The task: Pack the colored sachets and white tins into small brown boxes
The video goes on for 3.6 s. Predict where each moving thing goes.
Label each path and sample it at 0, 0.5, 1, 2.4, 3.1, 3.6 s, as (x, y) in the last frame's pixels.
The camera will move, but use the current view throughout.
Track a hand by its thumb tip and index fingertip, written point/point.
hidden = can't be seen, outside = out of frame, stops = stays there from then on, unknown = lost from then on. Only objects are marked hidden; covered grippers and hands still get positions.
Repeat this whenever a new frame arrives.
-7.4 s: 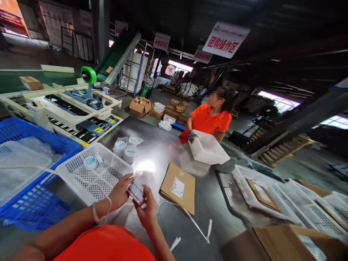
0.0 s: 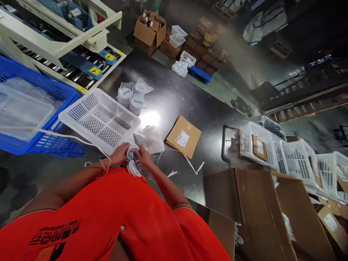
stack of white tins with teal labels: (134, 167) (137, 165) (138, 161) (134, 151) hidden hidden
small clear plastic bag: (134, 165) (137, 162) (137, 156) (135, 149) (155, 122) (149, 104)
right hand: (133, 152)/(134, 145) (135, 153)/(133, 146) (137, 169)/(138, 158) (138, 156)/(136, 159) (158, 116)/(155, 117) (151, 98)/(150, 99)

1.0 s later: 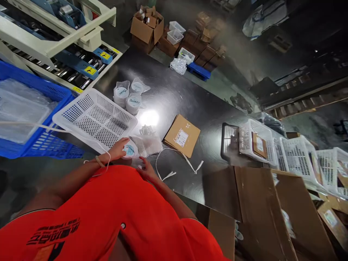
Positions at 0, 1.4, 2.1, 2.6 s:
stack of white tins with teal labels: (136, 162) (131, 152) hidden hidden
small clear plastic bag: (134, 157) (132, 150) (151, 122) (146, 103)
left hand: (124, 153)/(131, 142) (122, 149)/(130, 144) (154, 113)/(158, 114) (156, 93)/(153, 91)
right hand: (135, 170)/(136, 159) (135, 157)/(133, 160) (155, 116)/(152, 117) (148, 97)/(146, 98)

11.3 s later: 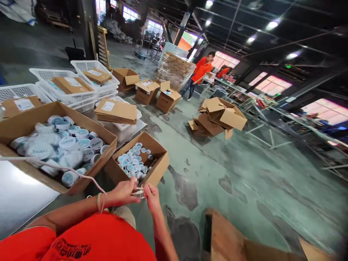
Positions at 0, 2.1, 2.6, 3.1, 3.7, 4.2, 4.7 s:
white packing strap: (139, 192) (131, 131) (134, 131) (137, 131) (119, 130) hidden hidden
large open carton of white tins: (54, 147) (54, 147) (54, 147) (54, 147) (54, 147) (80, 153) (81, 147)
left hand: (138, 196)/(133, 187) (131, 120)/(131, 130) (132, 125)/(131, 134) (137, 126)/(139, 129) (89, 148)/(83, 145) (51, 194)/(50, 195) (52, 180)/(54, 181)
right hand: (143, 183)/(144, 195) (132, 134)/(134, 142) (131, 131)/(131, 136) (135, 127)/(136, 132) (113, 132)/(115, 131) (113, 144)/(111, 143) (117, 141)/(115, 141)

